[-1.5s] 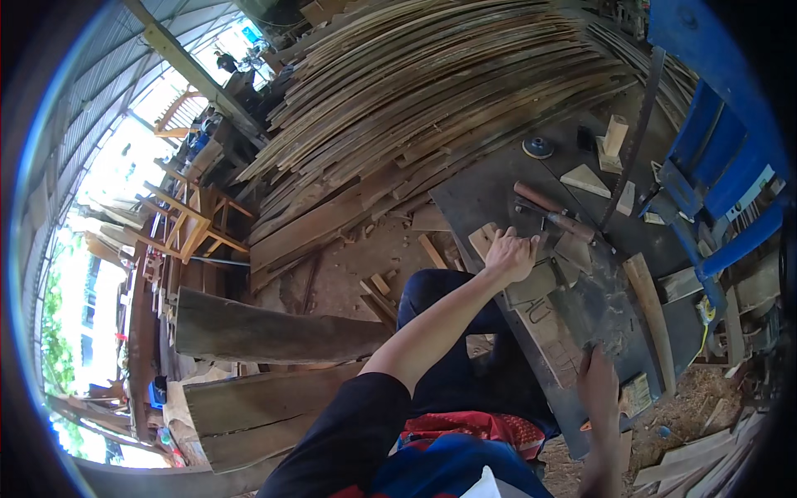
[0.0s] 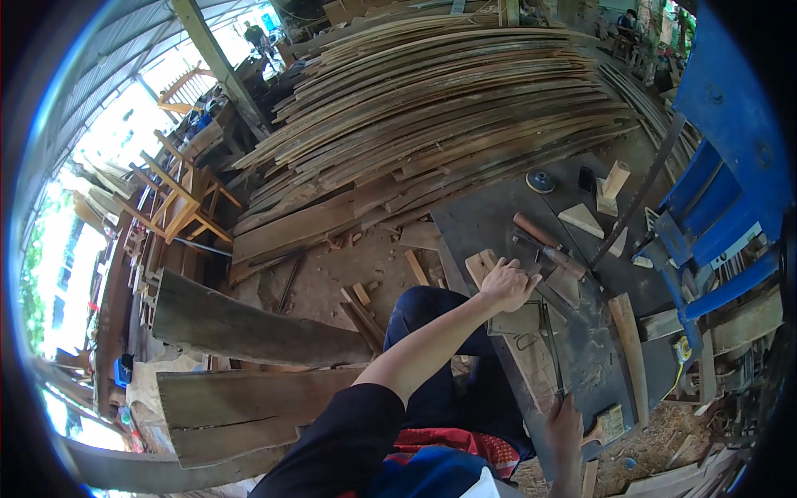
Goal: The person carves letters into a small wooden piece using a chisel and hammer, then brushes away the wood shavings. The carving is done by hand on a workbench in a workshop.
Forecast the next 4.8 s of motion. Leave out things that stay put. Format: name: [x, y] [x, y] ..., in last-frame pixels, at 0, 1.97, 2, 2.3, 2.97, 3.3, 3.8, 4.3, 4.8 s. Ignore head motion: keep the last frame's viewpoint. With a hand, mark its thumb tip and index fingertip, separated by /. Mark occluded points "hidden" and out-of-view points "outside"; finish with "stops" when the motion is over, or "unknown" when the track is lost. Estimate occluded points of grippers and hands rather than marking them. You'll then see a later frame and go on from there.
long metal file with dark handle: [553, 355] [551, 349] [552, 345] [553, 352] [550, 355] [546, 338] [547, 339] [548, 332] [546, 331]
right hand: [558, 398]/[562, 400] [558, 391]/[564, 392] [558, 387]/[564, 388] [554, 396]/[559, 398] [548, 396]/[554, 397] [541, 382]/[548, 387] [542, 382]/[547, 387] [547, 376]/[553, 380] [545, 375]/[550, 377]

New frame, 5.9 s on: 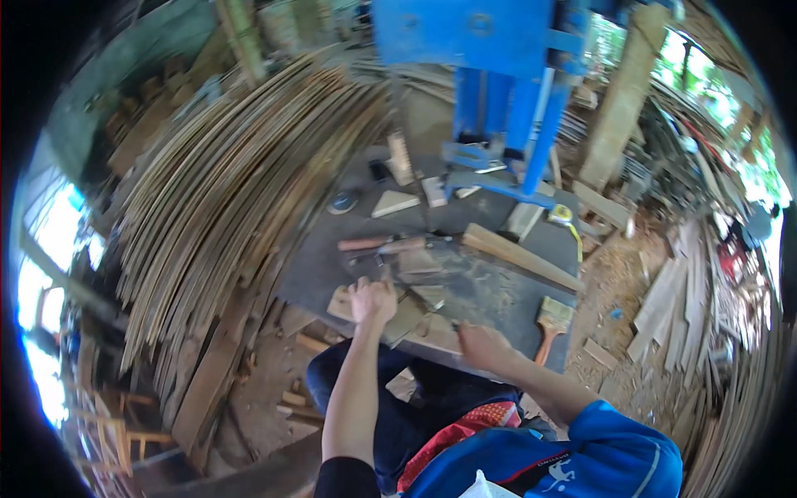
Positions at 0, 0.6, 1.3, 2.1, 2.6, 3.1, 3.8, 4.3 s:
long metal file with dark handle: [442, 314] [456, 323] [494, 319] [446, 319] [446, 321] [421, 295] [429, 298] [422, 288]
small carved wooden piece: [407, 312] [407, 313] [403, 308] [412, 300] [409, 298] [412, 298] stops
left hand: [387, 279]/[379, 291] [388, 277]/[382, 290] [390, 273]/[377, 286] [417, 311]/[398, 293] [412, 305]/[388, 293] [412, 304]/[392, 292] [422, 307]/[408, 294] [419, 305]/[405, 288]
right hand: [463, 340]/[467, 331] [484, 352]/[493, 348] [524, 355]/[533, 355] [470, 353]/[483, 354] [474, 352]/[486, 354] [445, 327]/[453, 328] [443, 321]/[453, 324] [444, 319]/[454, 324]

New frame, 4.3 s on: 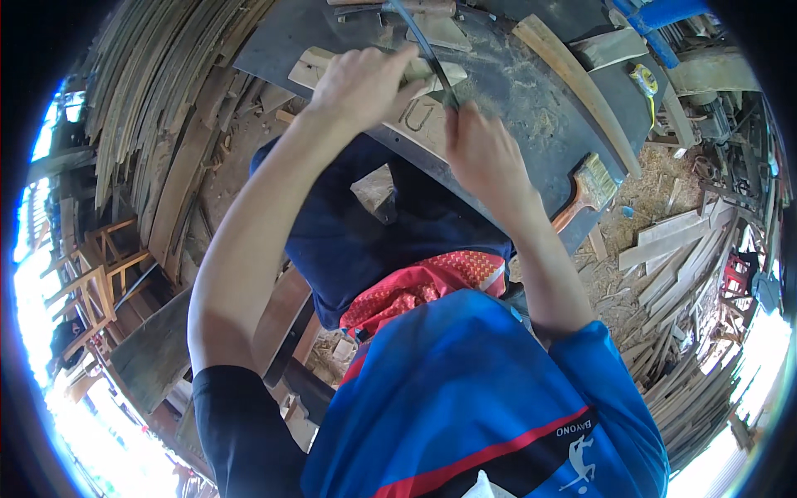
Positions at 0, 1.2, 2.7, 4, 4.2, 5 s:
long metal file with dark handle: [433, 62] [451, 88] [454, 73] [455, 98] stops
small carved wooden piece: [421, 75] [429, 78] [429, 101] [406, 102] [405, 100] [423, 98]
left hand: [421, 84]/[407, 58] [423, 85]/[413, 53] [440, 88]/[417, 52] [416, 82]/[388, 63] [420, 78]/[393, 54] [411, 56]/[395, 61]
right hand: [453, 116]/[465, 127] [474, 150]/[483, 151] [470, 126]/[484, 139] [478, 156]/[492, 164] [477, 153]/[492, 163] [479, 147]/[492, 160]

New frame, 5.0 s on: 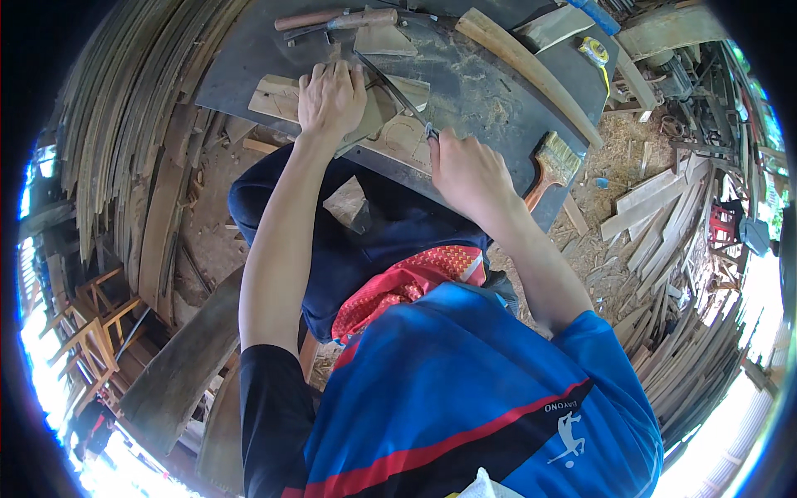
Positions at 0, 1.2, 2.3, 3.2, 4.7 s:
small carved wooden piece: [377, 107] [383, 108] [391, 115] [392, 114] [385, 104]
left hand: [360, 69]/[345, 76] [344, 62]/[340, 76] [368, 60]/[357, 89] [368, 60]/[355, 85] [352, 57]/[343, 74]
right hand: [436, 145]/[451, 155] [426, 139]/[444, 153] [419, 130]/[434, 137] [428, 137]/[436, 129] [424, 135]/[429, 136]

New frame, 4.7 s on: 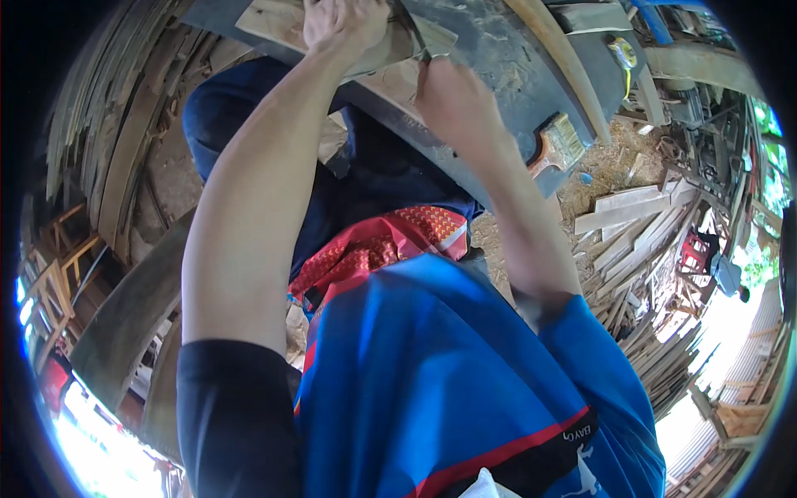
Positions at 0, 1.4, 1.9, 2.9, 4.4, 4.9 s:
long metal file with dark handle: [412, 31] [430, 67] [451, 79] [459, 51] [483, 37] [500, 30]
small carved wooden piece: [394, 46] [374, 42] [390, 47] [381, 81] [414, 68] [407, 81]
left hand: outside/[356, 7] outside/[343, 4] outside/[366, 0] [376, 52]/[402, 67] [410, 8]/[387, 19] [406, 100]/[375, 49]
right hand: [432, 85]/[435, 88] [446, 116]/[461, 129] [479, 140]/[483, 155] [446, 148]/[461, 140] [452, 109]/[461, 95] [447, 123]/[463, 88]

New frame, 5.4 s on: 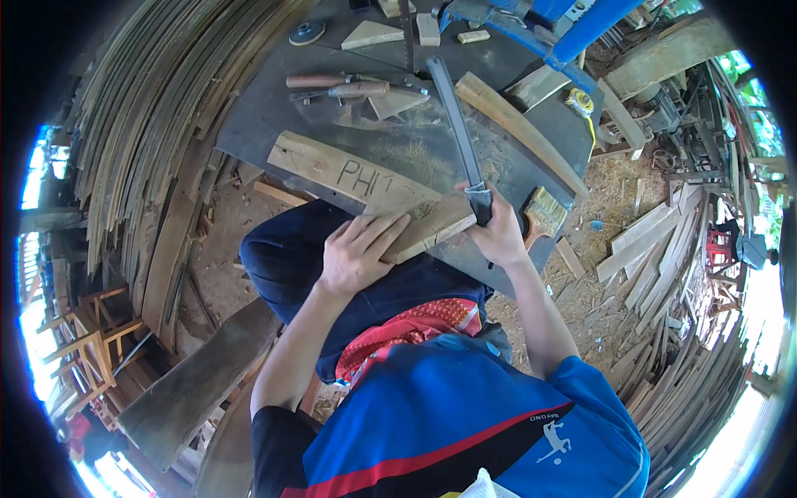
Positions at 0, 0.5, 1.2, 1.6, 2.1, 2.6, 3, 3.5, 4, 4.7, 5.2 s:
long metal file with dark handle: [464, 149] [478, 131] [431, 183] [466, 192] [468, 198] [471, 170] [472, 146] [473, 164] [486, 185] [384, 145] [381, 152]
small carved wooden piece: [426, 228] [439, 203] [382, 189] [382, 188] [384, 189] [387, 188] [390, 183] [387, 177] [391, 184] [363, 155] [368, 153]
left hand: [387, 252]/[405, 218] [432, 229]/[422, 180] [387, 230]/[360, 178] [389, 223]/[356, 177] [389, 223]/[361, 184] [389, 223]/[366, 189] [389, 219]/[366, 181] [392, 216]/[354, 173] [389, 217]/[365, 180] [364, 163]/[340, 143] [367, 167]/[345, 143]
right hand: [460, 221]/[460, 193] [479, 188]/[486, 175] [467, 238]/[475, 231] [477, 241]/[485, 236] [478, 235]/[492, 240] [476, 244]/[488, 244] [505, 216]/[517, 203] [503, 216]/[516, 204] [516, 226]/[528, 217] [414, 199]/[426, 202] [400, 189]/[415, 192]

